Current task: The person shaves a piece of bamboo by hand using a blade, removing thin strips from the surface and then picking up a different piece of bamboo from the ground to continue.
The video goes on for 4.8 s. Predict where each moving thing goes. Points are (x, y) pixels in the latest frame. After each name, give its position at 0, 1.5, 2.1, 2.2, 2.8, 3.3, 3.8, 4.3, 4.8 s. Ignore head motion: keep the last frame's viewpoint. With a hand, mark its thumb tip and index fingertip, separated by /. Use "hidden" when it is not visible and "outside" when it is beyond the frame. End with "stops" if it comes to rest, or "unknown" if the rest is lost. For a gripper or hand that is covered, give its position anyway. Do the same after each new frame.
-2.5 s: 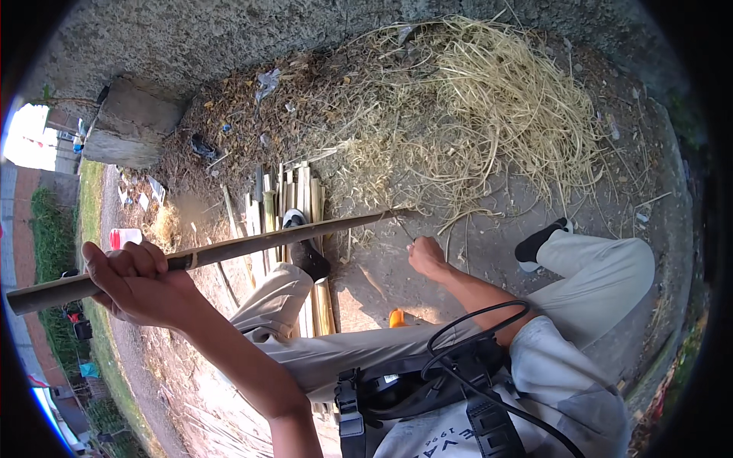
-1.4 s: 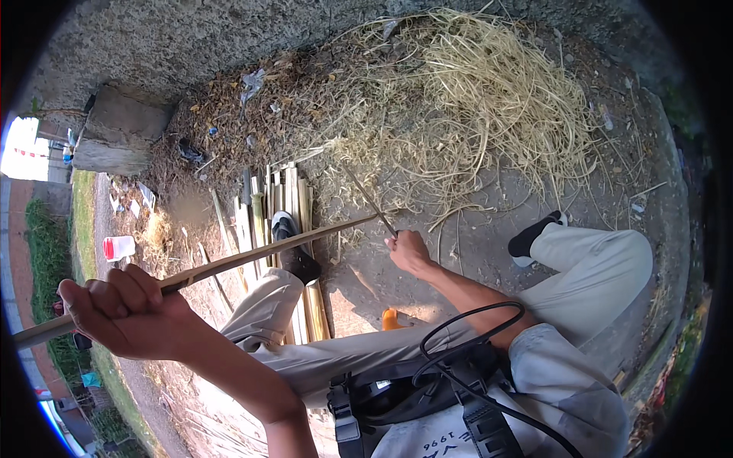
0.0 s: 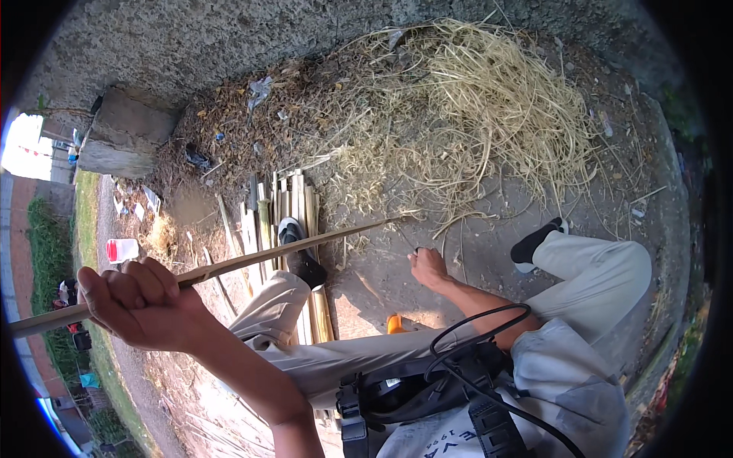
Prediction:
knife with wooden handle: (407, 238) (430, 237) (435, 196) (433, 199) (386, 265) (394, 251) (482, 170) (387, 233) (451, 158)
pale shaved bamboo slat: (240, 262) (220, 273) (202, 295) (201, 296) (204, 312) (191, 310) (191, 307) (187, 329) (184, 337)
left hand: (86, 274)/(115, 301) (94, 302)/(105, 298) (105, 344)/(82, 309) (106, 336)/(80, 302) (106, 438)/(87, 422) (122, 449)/(109, 437) (120, 449)/(109, 436) (117, 442)/(101, 426) (112, 436)/(93, 417)
right hand: (412, 258)/(419, 258) (441, 260)/(450, 259) (436, 218)/(443, 229) (438, 224)/(446, 234) (392, 273)/(411, 280) (405, 259)/(422, 260) (482, 181)/(496, 191) (397, 237)/(415, 242) (448, 170)/(455, 184)

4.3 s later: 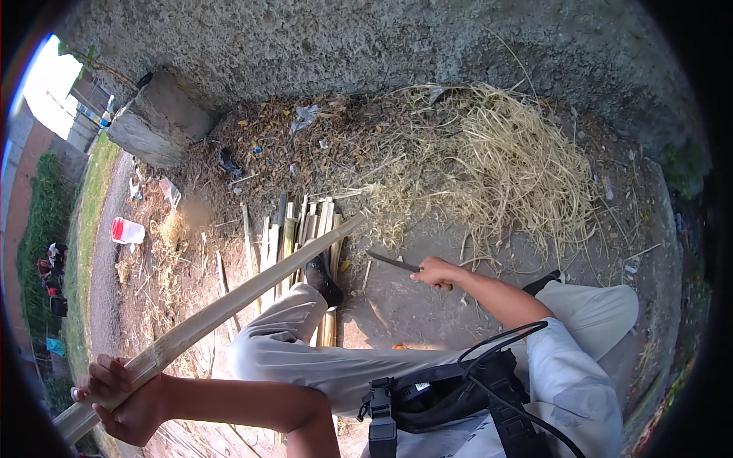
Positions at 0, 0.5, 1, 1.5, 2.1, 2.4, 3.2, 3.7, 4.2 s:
knife with wooden handle: (405, 267) (473, 207) (453, 234) (440, 249) (443, 212) (465, 191) hidden hidden hidden
pale shaved bamboo slat: (223, 308) (222, 313) (297, 237) (311, 217) (260, 235) (296, 204) (646, 250) (577, 334) hidden
left hand: (103, 408)/(86, 385) (100, 399)/(82, 371) (176, 230)/(167, 182) (188, 198)/(195, 168) (150, 229)/(152, 207) (175, 216)/(173, 193) (237, 357)/(250, 351) (348, 360)/(350, 360) (357, 373)/(357, 371)
right hand: (414, 272)/(430, 278) (469, 217)/(473, 230) (451, 255)/(456, 268) (437, 264)/(445, 275) (432, 266)/(454, 241) (463, 234)/(484, 213) (626, 359)/(627, 365) (582, 310)/(583, 315) (572, 288)/(574, 292)

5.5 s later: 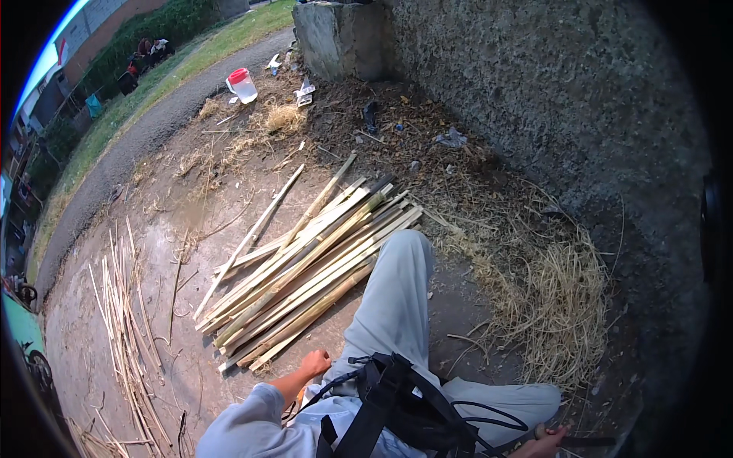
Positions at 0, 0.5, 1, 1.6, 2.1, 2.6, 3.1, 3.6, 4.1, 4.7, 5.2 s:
knife with wooden handle: (578, 441) (512, 326) (530, 344) (527, 358) (526, 361) (521, 360) (522, 361) (521, 363) (519, 358) (520, 355) (522, 351)
green-backed bamboo slat: (300, 266) (300, 266) (300, 266) (302, 260) (314, 255) (300, 255) (309, 246) (314, 251) (300, 239) (411, 159) (499, 212)
left hand: (330, 355)/(325, 354) (360, 227)/(356, 214) (267, 317)/(258, 301) (253, 312)/(252, 306) (265, 316)/(261, 310) (260, 304)/(252, 291) (262, 295)/(258, 289) (263, 297)/(256, 293) (241, 249)/(241, 243) (402, 153)/(402, 156) (489, 230)/(485, 229)
right hand: (570, 418)/(566, 419) (502, 333)/(500, 338) (518, 344)/(514, 348) (519, 361)/(516, 361) (518, 360)/(515, 360) (514, 361)/(511, 362) (513, 362)/(511, 364) (512, 362)/(510, 365) (510, 357)/(507, 360) (512, 352)/(509, 353) (511, 350)/(508, 351)

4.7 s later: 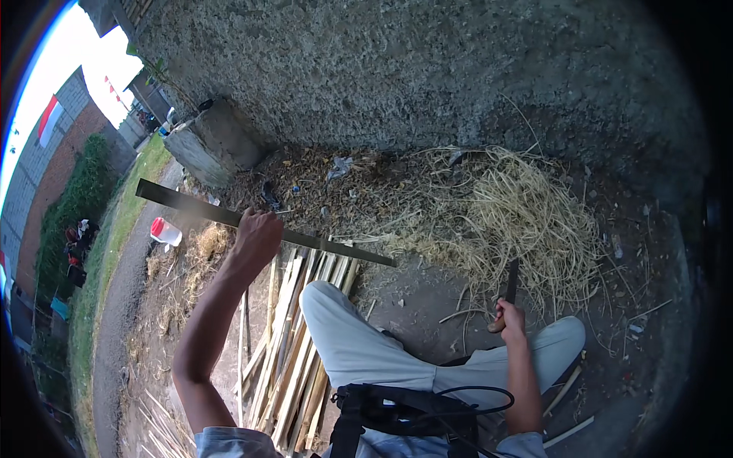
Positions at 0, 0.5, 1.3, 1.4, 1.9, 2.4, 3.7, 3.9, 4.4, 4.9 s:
knife with wooden handle: (510, 293) (508, 289) (507, 289) (507, 289) (506, 289) (507, 288) (504, 288) (502, 288) (499, 285) (477, 272)
green-backed bamboo slat: (275, 232) (362, 218) (381, 211) (382, 208) (395, 204) (399, 203) (412, 196) (410, 197) (395, 201) (406, 196)
left hand: (274, 229)/(276, 230) (376, 233)/(372, 235) (395, 226)/(397, 219) (396, 224)/(397, 217) (406, 225)/(406, 216) (408, 225)/(410, 217) (424, 196)/(421, 198) (424, 199)/(418, 199) (400, 205)/(392, 203) (399, 203)/(392, 204)
right hand: (501, 297)/(499, 299) (498, 296)/(496, 298) (497, 295)/(496, 299) (497, 295)/(495, 299) (496, 296)/(496, 299) (497, 295)/(496, 299) (495, 294)/(494, 298) (493, 294)/(491, 297) (489, 294)/(489, 296) (473, 289)/(476, 286)

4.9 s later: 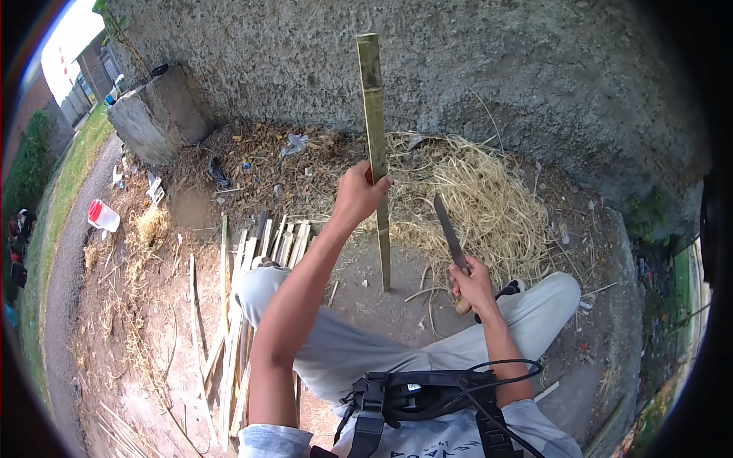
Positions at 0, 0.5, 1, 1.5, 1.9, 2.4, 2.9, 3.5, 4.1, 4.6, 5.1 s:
knife with wooden handle: (455, 248) (427, 261) (415, 256) (418, 240) (401, 253) (377, 247) (372, 245) (380, 253) (383, 259) (378, 252) (384, 250)
green-backed bamboo slat: (379, 174) (392, 168) (385, 158) (363, 156) (362, 162) (347, 183) (343, 197) (356, 213) (350, 201) (356, 214) (360, 211)
left hand: (390, 177)/(379, 179) (402, 169)/(395, 169) (391, 152)/(390, 155) (361, 146)/(364, 146) (372, 148)/(377, 156) (353, 163)/(350, 185) (352, 178)/(349, 198) (371, 197)/(362, 215) (362, 185)/(356, 203) (372, 195)/(366, 214) (379, 195)/(372, 214)
right hand: (452, 264)/(453, 262) (432, 271)/(431, 265) (418, 272)/(418, 269) (421, 256)/(419, 259) (402, 269)/(405, 278) (386, 276)/(389, 278) (384, 267)/(385, 280) (386, 270)/(387, 284) (387, 270)/(381, 278) (385, 262)/(382, 276) (387, 259)/(385, 273)

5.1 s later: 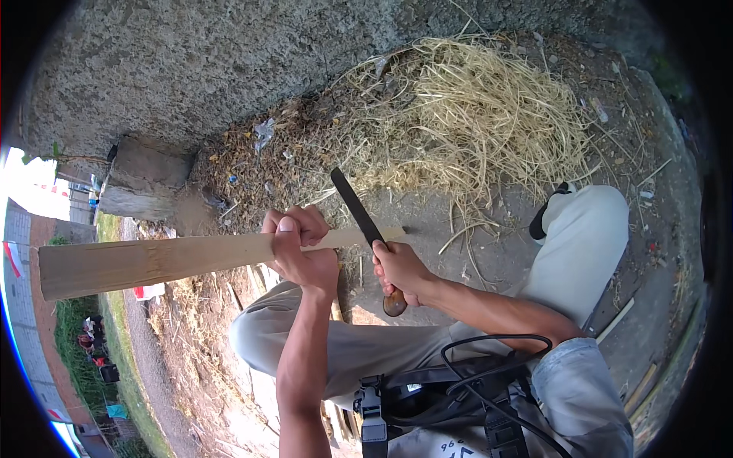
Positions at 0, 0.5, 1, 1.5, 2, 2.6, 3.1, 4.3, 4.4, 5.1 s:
knife with wooden handle: (369, 230) (374, 227) (370, 226) (367, 229) (353, 233) (351, 234) (367, 231) (375, 220) (384, 225) (367, 254)
green-backed bamboo slat: (269, 246) (272, 243) (269, 251) (266, 252) (259, 247) (252, 240) (260, 239) (252, 217) (248, 219) (239, 261)
left hand: (283, 213)/(293, 235) (284, 211)/(293, 233) (288, 216)/(298, 238) (286, 215)/(296, 238) (286, 212)/(293, 236) (279, 207)/(286, 233) (284, 205)/(294, 233) (266, 187)/(269, 213) (262, 186)/(267, 211) (229, 232)/(243, 254)
right hand: (377, 238)/(380, 258) (378, 235)/(381, 255) (379, 240)/(382, 260) (376, 244)/(379, 265) (366, 244)/(370, 266) (365, 246)/(373, 267) (372, 243)/(376, 264) (393, 238)/(401, 239) (397, 243)/(404, 244) (377, 268)/(384, 269)

